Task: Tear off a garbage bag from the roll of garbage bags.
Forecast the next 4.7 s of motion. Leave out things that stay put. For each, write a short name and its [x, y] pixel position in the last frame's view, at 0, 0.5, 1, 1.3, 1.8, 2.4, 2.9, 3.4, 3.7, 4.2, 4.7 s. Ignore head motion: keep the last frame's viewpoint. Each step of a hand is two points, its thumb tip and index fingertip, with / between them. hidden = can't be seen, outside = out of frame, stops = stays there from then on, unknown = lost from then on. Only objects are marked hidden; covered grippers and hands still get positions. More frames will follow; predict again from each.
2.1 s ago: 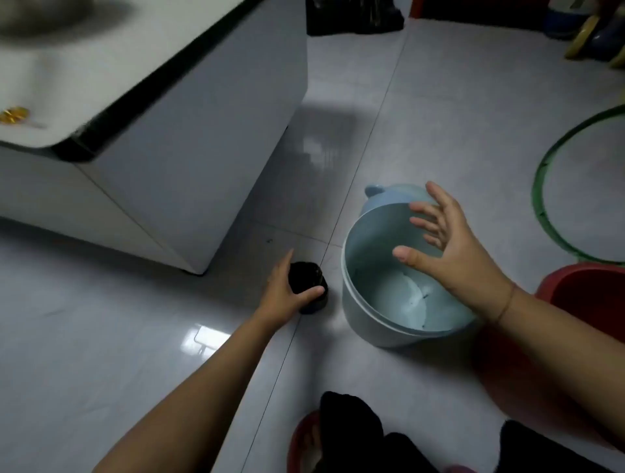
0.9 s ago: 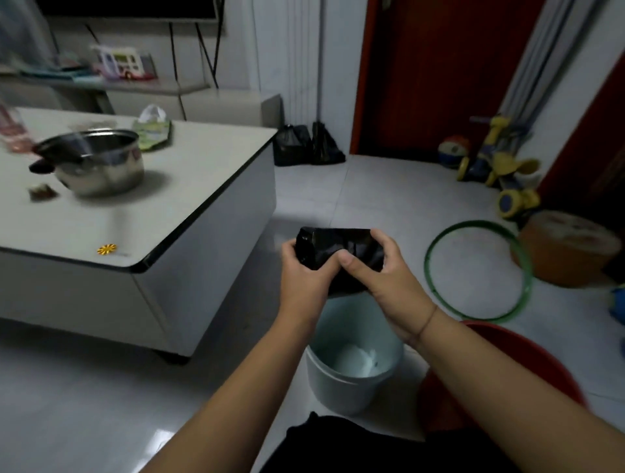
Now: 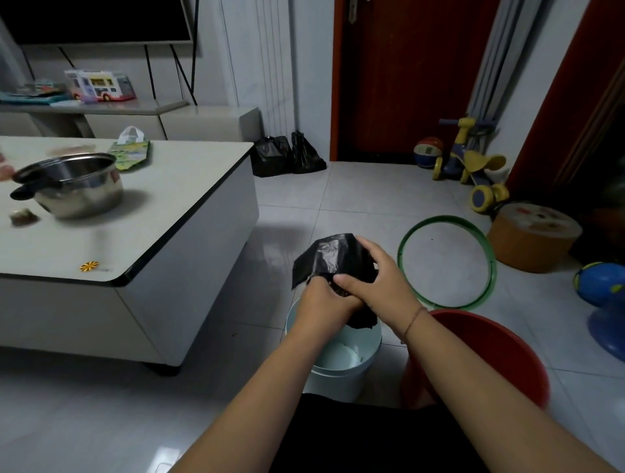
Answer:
roll of black garbage bags: [337, 273] [329, 281] [327, 288] [325, 295] [317, 294] [321, 295] [322, 300] [324, 300] [333, 282] [348, 264] [345, 264]
black garbage bag: hidden [403, 255] [383, 252] [386, 248] [380, 263] [378, 273] [387, 282] [411, 272] [485, 251] [512, 250] [509, 245]
left hand: [365, 295]/[357, 290] [335, 274]/[345, 280] [324, 264]/[349, 270] [315, 264]/[342, 270] [313, 266]/[340, 272] [315, 266]/[340, 270] [313, 268]/[340, 274] [316, 267]/[338, 274] [327, 250]/[349, 261] [345, 226]/[366, 236] [341, 229]/[363, 238]
right hand: [334, 274]/[353, 235] [407, 256]/[401, 255] [368, 255]/[360, 253] [366, 251]/[344, 252] [376, 247]/[354, 251] [368, 255]/[355, 254] [389, 248]/[375, 247] [409, 244]/[399, 239] [480, 187]/[467, 177] [512, 171]/[493, 161] [488, 190]/[474, 180]

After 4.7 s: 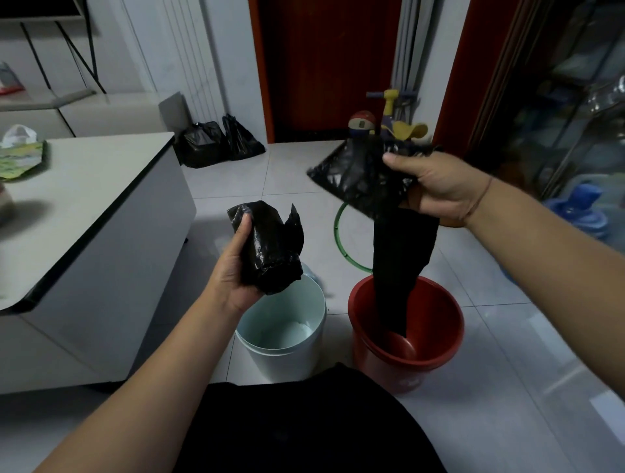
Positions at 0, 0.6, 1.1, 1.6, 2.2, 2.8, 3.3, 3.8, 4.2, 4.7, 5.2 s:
roll of black garbage bags: [268, 248] [260, 256] [261, 257] [270, 250] [255, 263] [254, 267] [262, 268] [262, 267] [260, 267] [256, 267] [211, 278]
black garbage bag: [395, 210] [344, 334] [358, 343] [349, 346] stops
black garbage bag: hidden hidden hidden hidden [307, 228] [326, 237] [329, 237] [346, 229] [341, 235] [326, 235] [298, 224]
left hand: [255, 214]/[282, 220] [247, 222]/[273, 226] [246, 224]/[270, 227] [260, 218]/[295, 224] [254, 228]/[285, 235] [255, 229]/[284, 237] [261, 228]/[287, 239] [261, 227]/[293, 240] [263, 230]/[292, 241] [259, 229]/[288, 241] [216, 241]/[248, 250]
right hand: [381, 161]/[369, 153] [343, 342]/[336, 330] [352, 363]/[350, 372] [295, 219]/[290, 224] [304, 223]/[305, 224] [337, 214]/[339, 222] [332, 214]/[339, 224] [303, 228]/[306, 233] [300, 234]/[303, 238] [307, 232]/[309, 236] [313, 199]/[308, 205]

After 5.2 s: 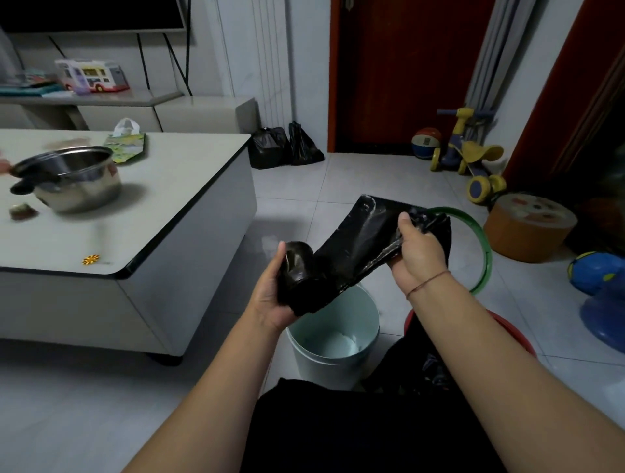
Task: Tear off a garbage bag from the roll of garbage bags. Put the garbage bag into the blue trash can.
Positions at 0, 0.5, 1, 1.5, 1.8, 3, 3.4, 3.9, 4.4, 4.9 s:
roll of black garbage bags: [301, 278] [226, 314] [213, 388] [243, 352] [249, 357] [252, 351] stops
black garbage bag: [376, 236] [300, 240] [295, 357] [307, 356] [304, 367] [336, 284] [354, 285] [355, 286] [363, 288] [362, 242]
left hand: [296, 242]/[323, 255] [228, 289]/[255, 290] [205, 369]/[218, 367] [254, 356]/[235, 341] [261, 365]/[243, 348] [326, 238]/[331, 236] [351, 213]/[351, 218] [349, 202]/[326, 191] [364, 206]/[376, 211] [289, 205]/[301, 210]
right hand: [395, 213]/[390, 219] [329, 192]/[314, 198] [312, 296]/[302, 307] [317, 317]/[310, 320] [322, 323]/[315, 325] [355, 230]/[329, 243] [370, 215]/[362, 217] [368, 213]/[372, 218] [375, 207]/[369, 208] [437, 199]/[426, 209]

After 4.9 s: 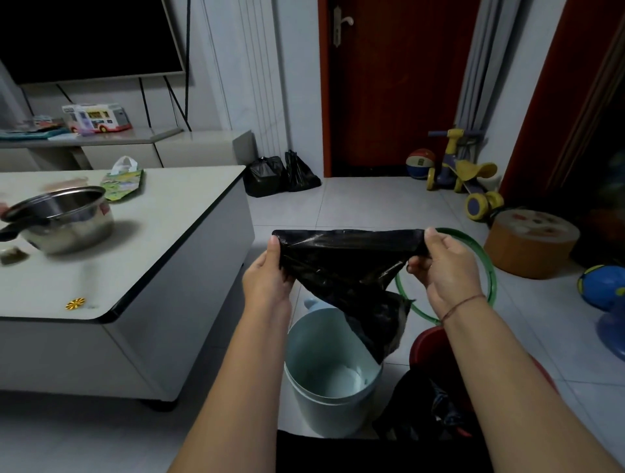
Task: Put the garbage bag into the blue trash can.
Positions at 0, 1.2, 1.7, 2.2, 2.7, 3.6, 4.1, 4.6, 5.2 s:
black garbage bag: [353, 273] [356, 316] [354, 308] [346, 283] [324, 306] [349, 308] [353, 293] [346, 292] [342, 279]
left hand: [277, 238]/[289, 243] [358, 258]/[363, 254] [336, 250]/[347, 250] [278, 248]/[286, 246] [265, 240]/[270, 241] [303, 239]/[311, 267] [332, 231]/[348, 256] [342, 254]/[343, 266] [284, 259]/[287, 256]
right hand: [429, 225]/[418, 236] [357, 243]/[355, 248] [385, 238]/[381, 242] [421, 236]/[413, 237] [420, 234]/[387, 268] [370, 238]/[367, 242] [346, 234]/[329, 256] [347, 235]/[329, 253] [382, 243]/[373, 250]

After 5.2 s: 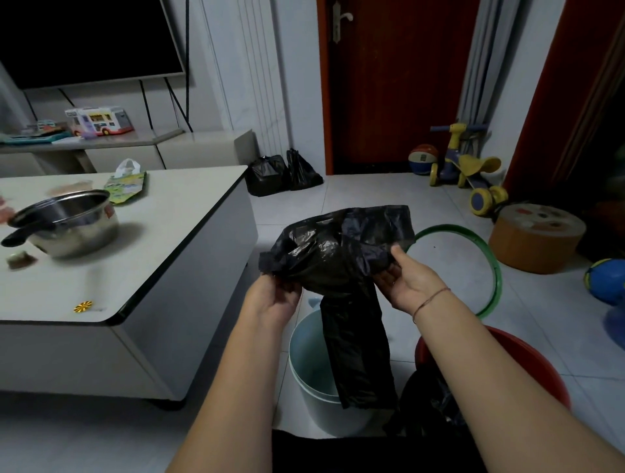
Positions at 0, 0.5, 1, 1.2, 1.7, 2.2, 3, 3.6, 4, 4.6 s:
black garbage bag: [347, 278] [328, 248] [330, 289] [335, 322] [332, 311] [342, 351] [338, 342] [338, 342] [337, 339] [338, 353]
left hand: [289, 259]/[291, 256] [230, 217]/[248, 221] [257, 293]/[266, 295] [262, 323]/[272, 323] [259, 294]/[272, 292] [262, 340]/[266, 349] [294, 303]/[294, 313] [297, 349]/[300, 353] [294, 319]/[301, 328] [317, 379]/[304, 386]
right hand: [386, 241]/[377, 249] [402, 207]/[394, 213] [400, 264]/[392, 268] [402, 297]/[390, 300] [391, 269]/[375, 272] [404, 307]/[401, 316] [367, 302]/[370, 309] [376, 327]/[376, 331] [353, 313]/[353, 306] [365, 372]/[378, 381]

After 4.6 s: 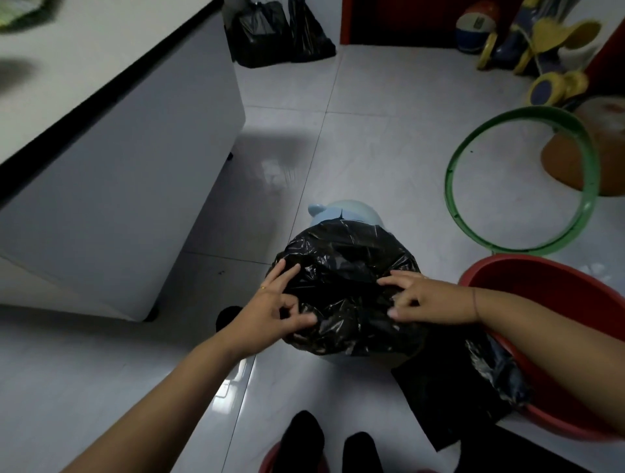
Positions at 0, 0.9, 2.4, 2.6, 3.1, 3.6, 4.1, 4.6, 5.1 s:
left hand: [317, 319]/[298, 327] [333, 373]/[331, 309] [320, 268]/[306, 239] [336, 265]/[325, 243] [328, 258]/[314, 225] [324, 229]/[307, 216] [308, 287]/[312, 278] [317, 354]/[305, 337] [303, 375]/[298, 333]
right hand: [384, 315]/[399, 326] [388, 355]/[366, 290] [373, 266]/[386, 238] [374, 247]/[381, 231] [345, 258]/[355, 232] [400, 213]/[379, 231] [366, 292]/[354, 290] [386, 342]/[386, 341] [379, 353]/[384, 342]

